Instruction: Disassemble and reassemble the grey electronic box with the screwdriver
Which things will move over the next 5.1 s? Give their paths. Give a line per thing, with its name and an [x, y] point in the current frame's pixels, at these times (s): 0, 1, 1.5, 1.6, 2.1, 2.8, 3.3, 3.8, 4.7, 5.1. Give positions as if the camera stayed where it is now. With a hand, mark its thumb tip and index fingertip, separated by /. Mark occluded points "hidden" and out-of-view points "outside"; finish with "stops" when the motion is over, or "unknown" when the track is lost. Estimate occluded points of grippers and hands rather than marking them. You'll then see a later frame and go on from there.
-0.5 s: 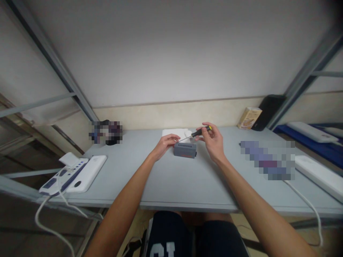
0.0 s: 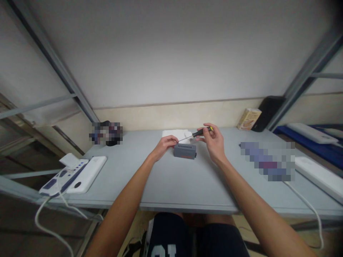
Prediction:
black and yellow screwdriver: [197, 133] [195, 139] [199, 139] [198, 139] [196, 139] [195, 142] [195, 141] [200, 138] [214, 144] [202, 144]
grey electronic box with circuit board: [185, 151] [185, 151] [199, 156] [204, 161] [196, 155] [195, 155] [195, 155] [195, 155] [194, 154] [188, 151]
left hand: [177, 144]/[178, 143] [173, 142]/[176, 141] [202, 166]/[202, 158] [207, 173]/[209, 164] [187, 160]/[192, 152] [177, 151]/[179, 149] [178, 149]/[178, 150] [167, 136]/[168, 138] [191, 155]/[192, 148] [181, 146]/[182, 147]
right hand: [205, 128]/[205, 125] [198, 131]/[198, 132] [204, 130]/[203, 132] [204, 130]/[203, 133] [201, 134]/[200, 135] [201, 135]/[198, 136] [202, 135]/[200, 135] [205, 134]/[203, 134] [216, 132]/[214, 133] [192, 143]/[193, 143]

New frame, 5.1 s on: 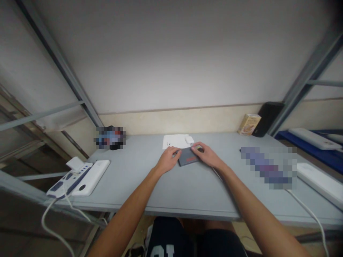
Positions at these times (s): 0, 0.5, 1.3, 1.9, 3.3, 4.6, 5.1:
black and yellow screwdriver: [202, 150] [201, 151] [206, 147] [201, 145] [186, 141] [192, 140] [192, 138]
left hand: [181, 152]/[183, 152] [184, 156]/[185, 151] [185, 161]/[186, 152] [187, 166]/[188, 154] [189, 166]/[189, 152] [190, 165]/[187, 158] [190, 165]/[187, 158]
right hand: [192, 149]/[193, 149] [192, 153]/[191, 150] [206, 136]/[211, 136] [198, 141]/[204, 139] [186, 131]/[182, 135] [193, 132]/[193, 135] [196, 129]/[194, 132]

